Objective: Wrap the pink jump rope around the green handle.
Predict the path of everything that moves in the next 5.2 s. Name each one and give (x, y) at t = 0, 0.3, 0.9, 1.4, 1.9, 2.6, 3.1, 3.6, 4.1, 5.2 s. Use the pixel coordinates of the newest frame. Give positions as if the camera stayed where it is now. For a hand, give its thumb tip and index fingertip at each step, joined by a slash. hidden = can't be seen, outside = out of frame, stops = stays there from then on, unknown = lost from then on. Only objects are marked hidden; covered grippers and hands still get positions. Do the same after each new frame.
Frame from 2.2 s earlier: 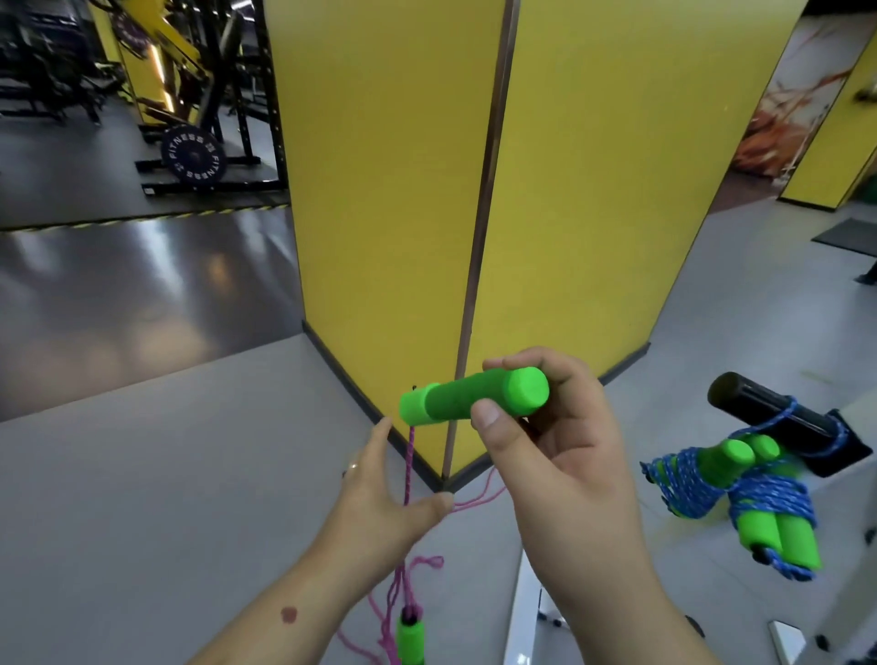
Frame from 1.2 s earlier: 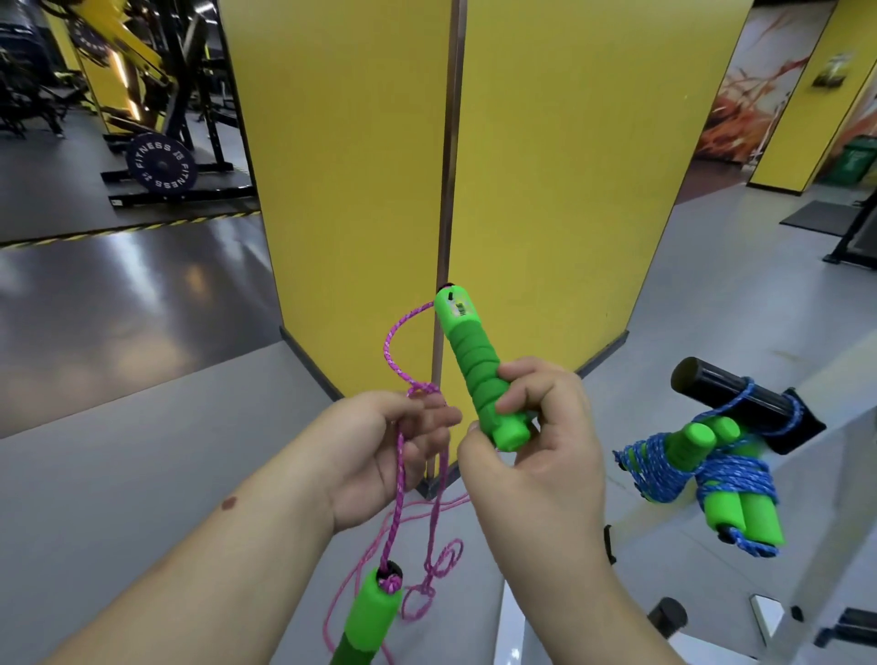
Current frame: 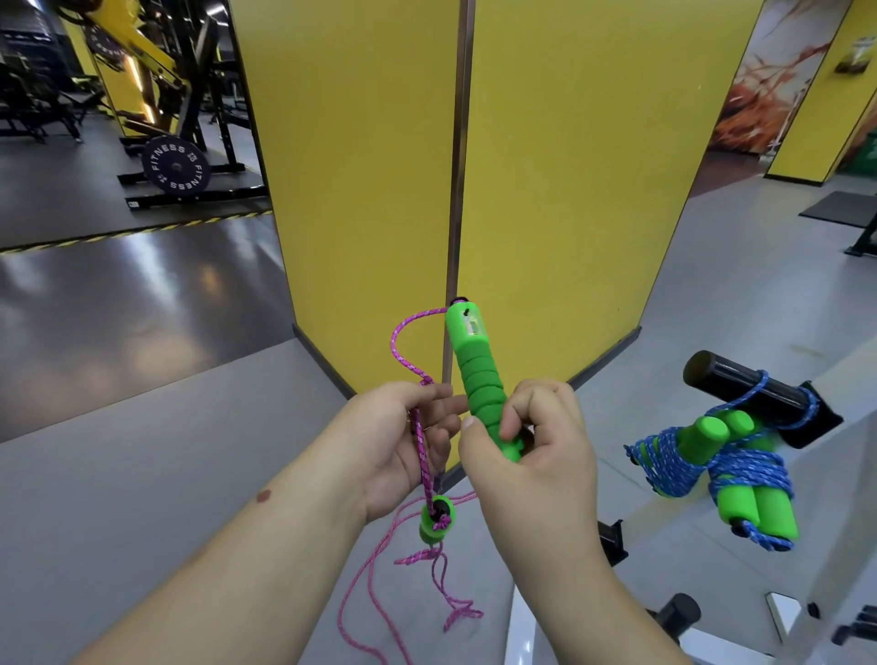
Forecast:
pink jump rope with green handles: (462, 398) (442, 441) (425, 479) (433, 521) (392, 564) (428, 512) (435, 463) (473, 546) (409, 564) (403, 587)
left hand: (443, 397)/(457, 398) (425, 448)/(436, 445) (418, 436)/(436, 445) (390, 380)/(410, 403) (442, 419)/(433, 432) (477, 435)/(482, 423) (446, 250)/(468, 300) (464, 304)/(477, 336) (444, 475)/(443, 438) (370, 618)/(438, 502)
right hand: (471, 428)/(512, 446) (446, 465)/(476, 447) (419, 513)/(443, 459) (458, 588)/(443, 537) (435, 411)/(414, 456) (490, 250)/(470, 250) (435, 209)/(409, 249) (398, 474)/(403, 334) (388, 480)/(381, 442) (419, 476)/(394, 488)

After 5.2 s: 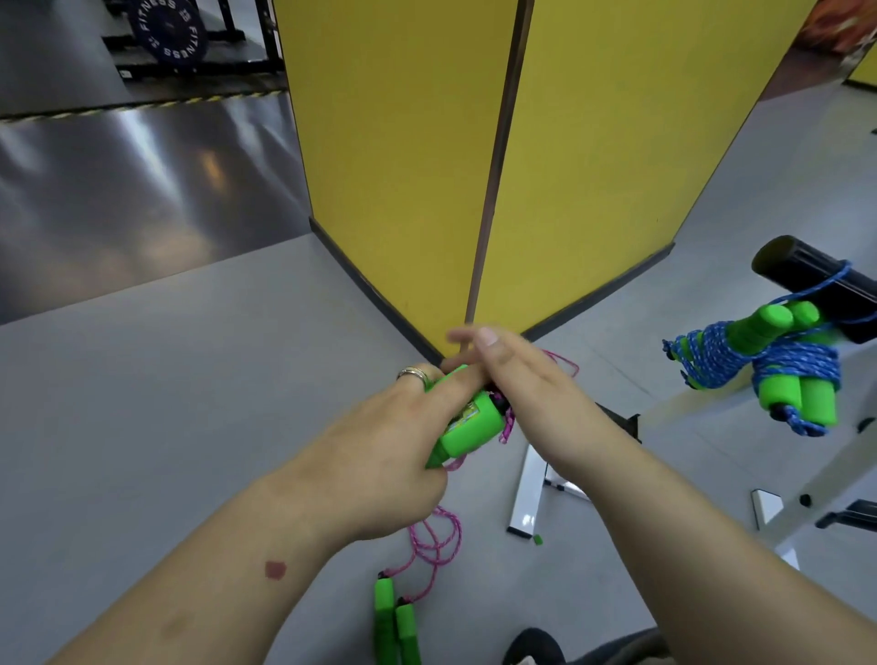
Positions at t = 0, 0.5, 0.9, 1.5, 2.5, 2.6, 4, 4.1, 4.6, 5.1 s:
pink jump rope with green handles: (463, 425) (460, 401) (420, 368) (468, 458) (435, 416) (437, 435) (429, 394) (431, 409) (465, 415) (419, 342)
left hand: (428, 452)/(501, 352) (449, 429)/(454, 364) (413, 405)/(403, 395) (427, 471)/(445, 461) (389, 443)/(410, 418) (389, 450)/(417, 427) (380, 421)/(400, 410) (375, 432)/(397, 426) (426, 451)/(457, 430) (402, 377)/(398, 339)
right hand: (485, 324)/(453, 341) (482, 338)/(469, 356) (496, 345)/(497, 373) (477, 402)/(502, 417) (463, 402)/(479, 416) (461, 413)/(478, 416) (461, 389)/(465, 408) (462, 399)/(469, 410) (475, 357)/(472, 372) (464, 361)/(460, 390)

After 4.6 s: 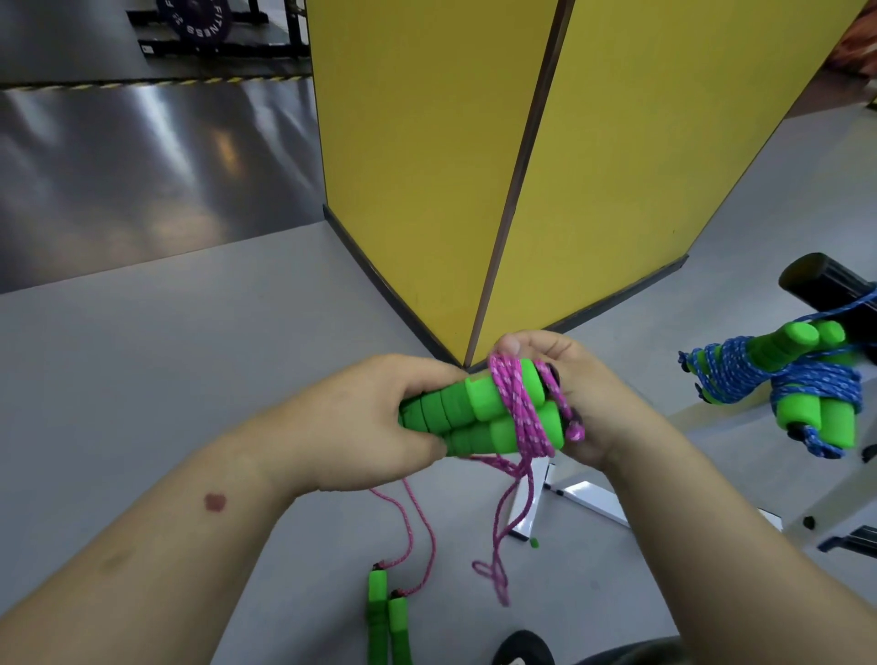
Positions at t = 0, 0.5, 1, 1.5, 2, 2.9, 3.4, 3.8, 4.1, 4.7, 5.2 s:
pink jump rope with green handles: (486, 411) (442, 335) (453, 391) (478, 418) (463, 366) (449, 386) (499, 435) (458, 345) (433, 337) (467, 414) (484, 418)
left hand: (444, 444)/(478, 426) (423, 369)/(422, 330) (410, 408)/(455, 365) (428, 436)/(471, 388) (428, 390)/(440, 341) (419, 396)/(450, 348) (456, 448)/(497, 397) (435, 372)/(417, 331) (413, 362)/(400, 337) (442, 422)/(465, 380) (444, 436)/(454, 372)
right hand: (500, 353)/(497, 368) (485, 357)/(478, 385) (482, 363)/(487, 379) (489, 356)/(482, 374) (500, 392)/(496, 401) (474, 389)/(483, 404) (495, 366)/(504, 370) (474, 379)/(471, 403) (470, 370)/(465, 396) (465, 392)/(489, 391) (478, 359)/(493, 399)

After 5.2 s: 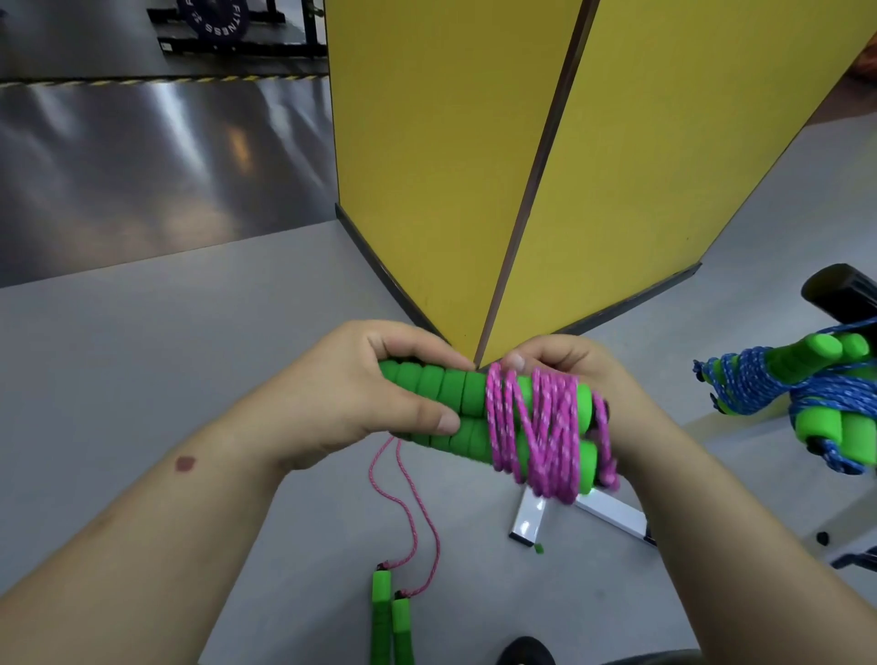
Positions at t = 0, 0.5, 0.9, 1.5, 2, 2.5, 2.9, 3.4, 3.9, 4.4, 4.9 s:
pink jump rope with green handles: (500, 422) (437, 324) (463, 327) (452, 314) (447, 317) (476, 330) (475, 355) (466, 357) (477, 363) (477, 357) (476, 352)
left hand: (461, 440)/(472, 376) (419, 332)/(387, 314) (451, 347)/(446, 291) (448, 350)/(430, 282) (433, 337)/(401, 296) (452, 377)/(470, 325) (483, 411)/(497, 375) (499, 410)/(464, 355) (486, 419)/(474, 344) (472, 429)/(472, 344) (467, 388)/(477, 326)
right hand: (495, 363)/(510, 404) (469, 385)/(462, 396) (490, 401)/(453, 359) (457, 419)/(444, 355) (453, 408)/(442, 361) (528, 322)/(512, 302) (526, 330)/(510, 316) (526, 341)/(536, 331) (531, 338)/(541, 331) (527, 334)/(534, 304) (521, 328)/(517, 297)

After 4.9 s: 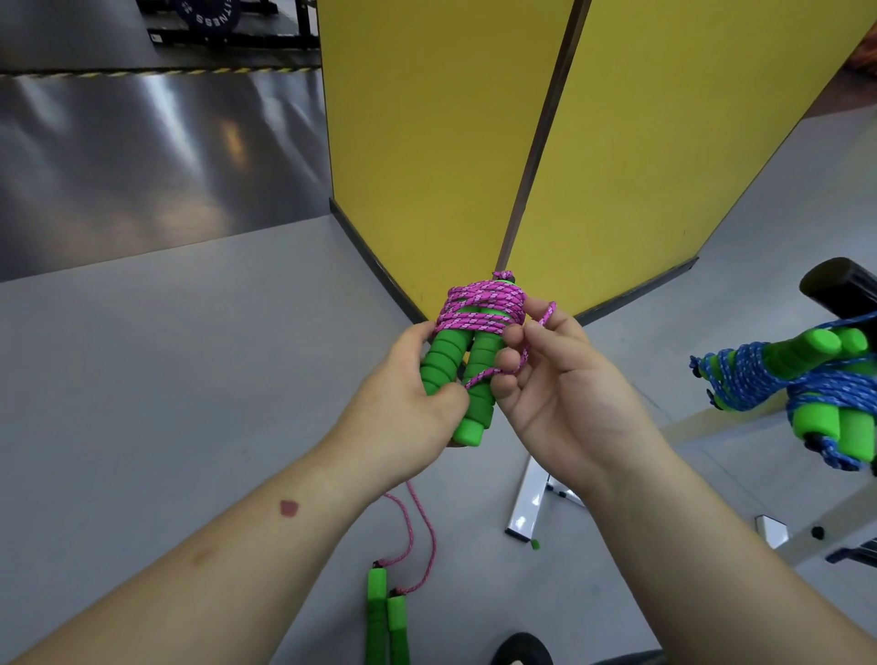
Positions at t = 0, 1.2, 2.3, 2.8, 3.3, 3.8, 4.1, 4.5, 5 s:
pink jump rope with green handles: (469, 350) (442, 343) (555, 345) (551, 395) (562, 398) (568, 414) (571, 412) (573, 419) (578, 419)
left hand: (460, 386)/(469, 323) (460, 367)/(467, 377) (603, 358)/(541, 315) (577, 404)/(532, 380) (581, 410)/(546, 398) (579, 414)/(563, 414) (580, 405)/(561, 403) (572, 413)/(582, 407) (577, 408)/(587, 410)
right hand: (515, 324)/(511, 292) (504, 341)/(486, 332) (646, 393)/(585, 375) (608, 434)/(568, 411) (613, 428)/(581, 418) (598, 411)/(592, 410) (601, 401)/(591, 404) (586, 410)/(579, 409) (594, 398)/(580, 400)

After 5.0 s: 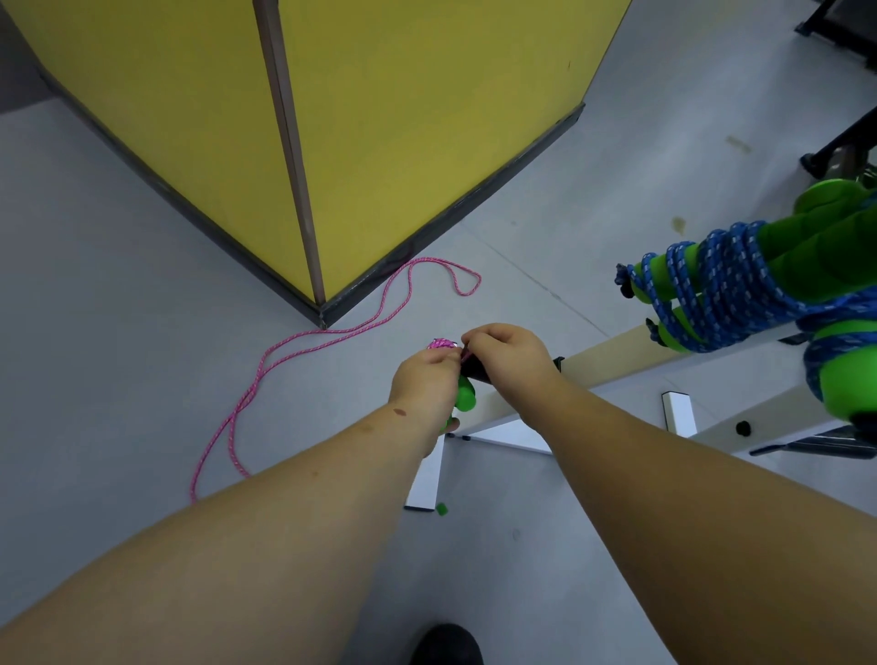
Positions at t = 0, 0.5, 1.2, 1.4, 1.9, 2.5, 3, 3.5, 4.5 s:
pink jump rope with green handles: (458, 373) (454, 364) (448, 367) (439, 352) (345, 298) hidden hidden hidden hidden
left hand: (454, 354)/(469, 354) (474, 371)/(477, 366) (452, 386)/(456, 358) (438, 374)/(453, 349) (356, 328)/(363, 292) outside outside outside unknown
right hand: (473, 342)/(456, 343) (473, 351)/(455, 351) (462, 351)/(457, 342) (461, 357)/(455, 344) (408, 289)/(397, 300) unknown

